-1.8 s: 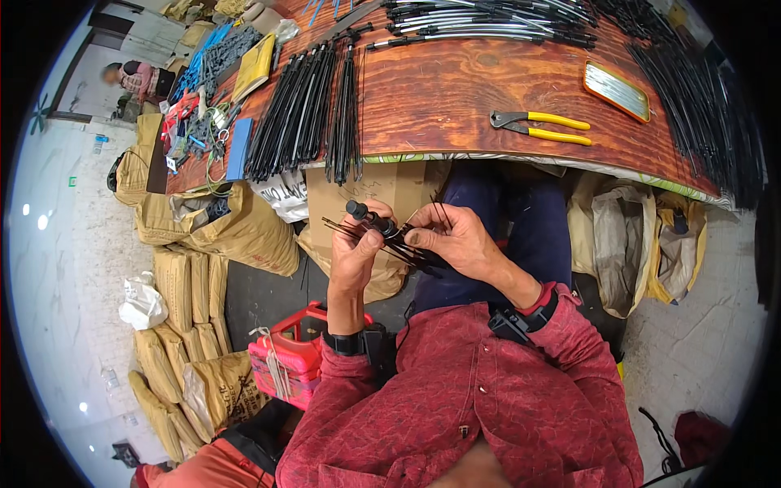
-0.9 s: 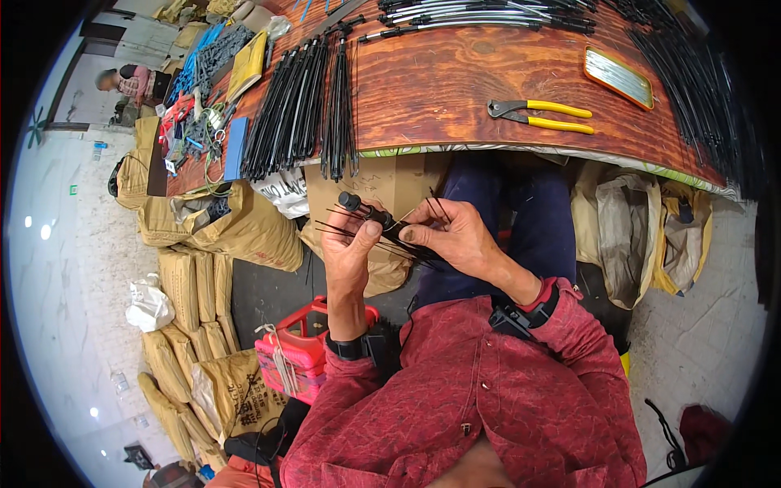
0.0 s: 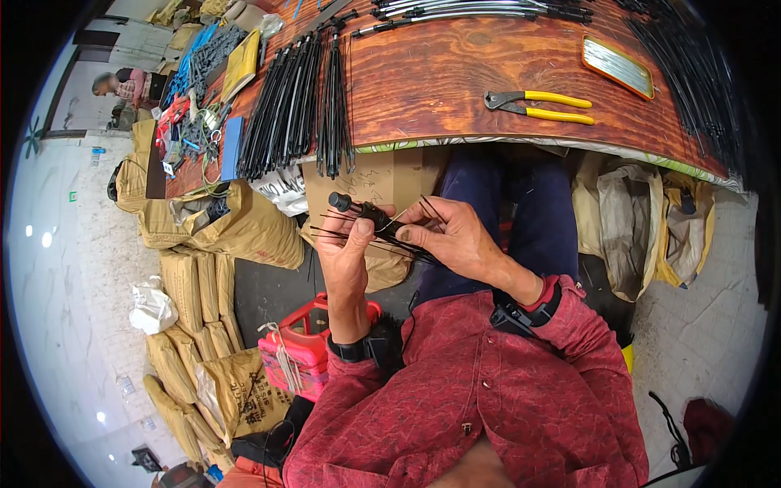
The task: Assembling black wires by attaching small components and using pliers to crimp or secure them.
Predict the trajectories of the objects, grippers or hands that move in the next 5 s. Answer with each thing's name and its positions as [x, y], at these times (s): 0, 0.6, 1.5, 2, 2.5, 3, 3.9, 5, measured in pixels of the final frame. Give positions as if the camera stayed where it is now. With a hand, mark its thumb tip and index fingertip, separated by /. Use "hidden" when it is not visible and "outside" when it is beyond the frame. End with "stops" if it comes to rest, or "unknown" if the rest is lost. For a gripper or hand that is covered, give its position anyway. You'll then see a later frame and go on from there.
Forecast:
black umbrella shaft and rib assembly: [386, 227] [387, 228] [389, 227] [391, 224] [408, 218] [414, 213] [416, 208] [417, 203]
left hand: [366, 222]/[366, 200] [366, 220]/[373, 207] [364, 219]/[376, 204] [366, 217]/[370, 201] [391, 223]/[388, 196] [405, 217]/[396, 193] [405, 216]/[401, 188] [407, 210]/[399, 185]
right hand: [399, 232]/[401, 224] [400, 231]/[410, 224] [400, 231]/[410, 222] [404, 227]/[412, 219] [417, 219]/[421, 211] [419, 211]/[425, 205] [427, 207]/[431, 202] [425, 199]/[431, 197]

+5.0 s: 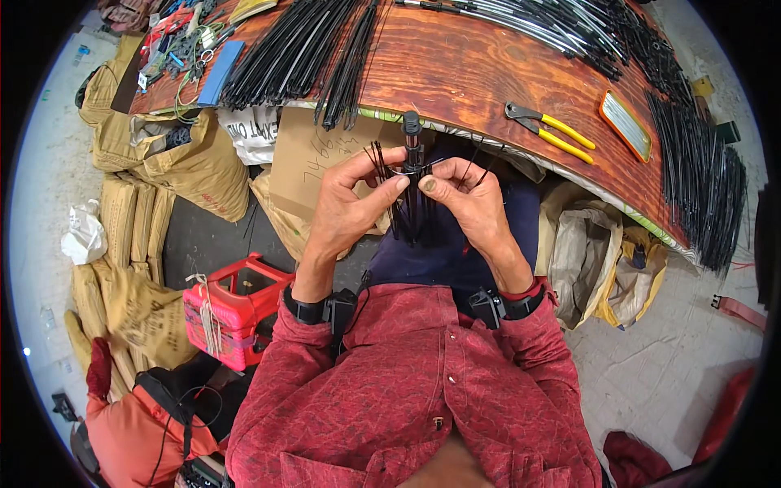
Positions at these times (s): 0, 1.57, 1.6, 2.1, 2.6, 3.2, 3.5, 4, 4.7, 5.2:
black umbrella shaft and rib assembly: [414, 179] [404, 184] [403, 183] [385, 188] [368, 190] [363, 196] [366, 201] [399, 186] [428, 151] [425, 152]
left hand: [402, 184]/[401, 156] [399, 188]/[388, 161] [397, 188]/[386, 161] [375, 192]/[367, 168] [358, 198]/[358, 168] [353, 209]/[358, 181] [356, 213]/[362, 185] [384, 189]/[383, 165] [428, 143]/[432, 119] [425, 141]/[429, 116]
right hand: [424, 179]/[428, 178] [412, 189]/[416, 186] [412, 189]/[416, 187] [403, 192]/[405, 192] [385, 201]/[391, 194] [378, 209]/[391, 209] [380, 211]/[389, 206] [407, 188]/[412, 186] [439, 146]/[439, 147] [436, 151]/[437, 151]

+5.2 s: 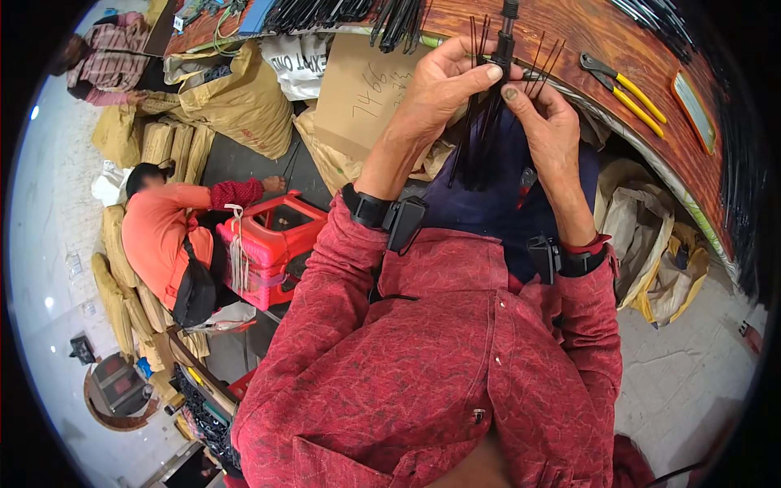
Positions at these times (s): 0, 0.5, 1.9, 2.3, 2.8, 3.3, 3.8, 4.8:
black umbrella shaft and rib assembly: [495, 85] [495, 91] [505, 78] [515, 86] [518, 86] [525, 89] [531, 100] [522, 91]
left hand: [500, 70]/[503, 47] [504, 78]/[501, 55] [514, 57]/[512, 37] [523, 67]/[524, 45] [527, 67]/[529, 45] [538, 74]/[542, 54] [551, 80]/[556, 61] [539, 70]/[542, 50]
right hand: [507, 88]/[507, 90] [502, 106]/[507, 95] [408, 212]/[418, 180] [416, 220]/[420, 195] [426, 225]/[432, 201] [449, 217]/[434, 197] [398, 245]/[411, 226] [423, 215]/[421, 209]

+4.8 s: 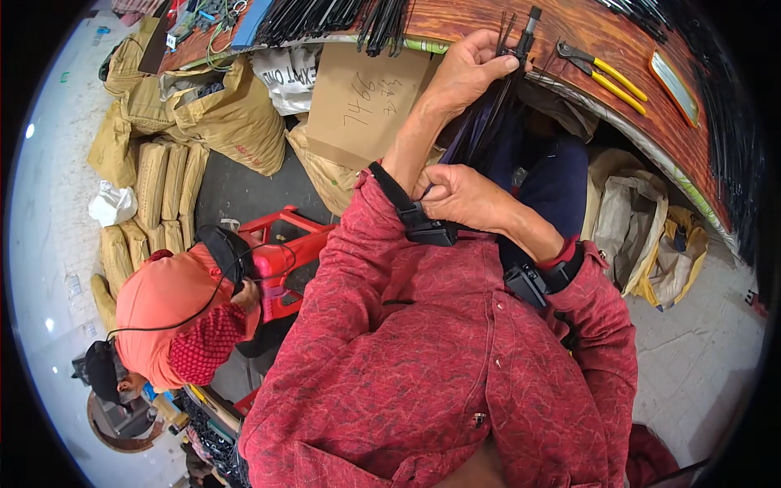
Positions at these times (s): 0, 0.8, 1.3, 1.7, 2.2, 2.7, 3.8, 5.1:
black umbrella shaft and rib assembly: [503, 83] [498, 82] [500, 83] [496, 82] [491, 80] [464, 84] [478, 84] [475, 82]
left hand: [517, 61]/[518, 43] [505, 56]/[505, 39] [506, 56]/[506, 40] [504, 56]/[502, 39] [497, 56]/[494, 37] [463, 61]/[460, 37] [476, 66]/[473, 43] [474, 61]/[472, 40]
right hand: [416, 211]/[414, 205] [414, 212]/[411, 204] [412, 213]/[411, 205] [423, 177]/[438, 172] [427, 164]/[441, 164] [423, 189]/[413, 186] [406, 209]/[403, 207] [420, 185]/[430, 177]

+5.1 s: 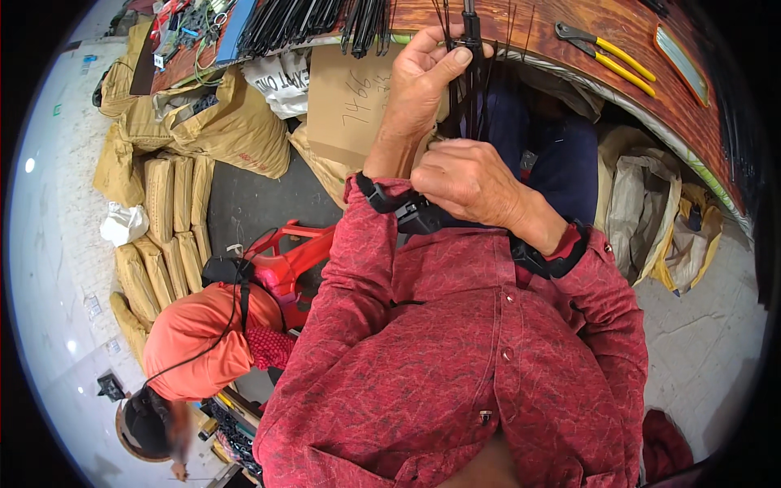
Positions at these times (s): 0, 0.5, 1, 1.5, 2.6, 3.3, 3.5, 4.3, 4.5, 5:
black umbrella shaft and rib assembly: [472, 76] [462, 88] [459, 93] [478, 92] [451, 105] [465, 100] [469, 99] [480, 99] [477, 101] [470, 103]
left hand: [469, 53]/[465, 30] [456, 78]/[453, 52] [451, 82]/[447, 57] [471, 93]/[468, 67] [431, 104]/[429, 79] [452, 103]/[448, 79] [458, 102]/[456, 77] [471, 102]/[468, 80] [470, 107]/[465, 83] [467, 109]/[453, 91]
right hand: [424, 189]/[433, 182] [465, 175]/[471, 173] [524, 91]/[534, 85] [494, 86]/[480, 72] [459, 103]/[455, 93] [468, 105]/[464, 94] [472, 106]/[468, 96] [486, 101]/[472, 94] [483, 104]/[469, 97] [478, 106]/[463, 102]

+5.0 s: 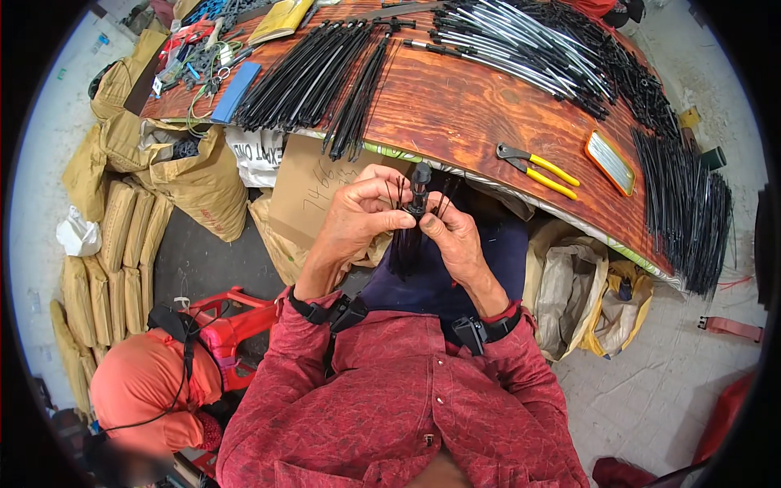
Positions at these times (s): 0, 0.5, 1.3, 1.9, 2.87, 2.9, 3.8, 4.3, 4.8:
black umbrella shaft and rib assembly: [415, 215] [411, 219] [411, 198] [404, 222] [382, 227] [381, 227] [369, 225] stops
left hand: [412, 220]/[404, 204] [413, 234]/[418, 207] [405, 219]/[401, 170] [372, 219]/[398, 173] [363, 240]/[371, 215] [363, 240]/[370, 214] [354, 237]/[363, 210] stops
right hand: [421, 218]/[410, 212] [418, 220]/[402, 210] [418, 204]/[393, 187] [426, 224]/[382, 180] [386, 234]/[391, 213] [386, 234]/[393, 213] [388, 239]/[390, 224] [390, 232]/[398, 226] [394, 242]/[400, 226]

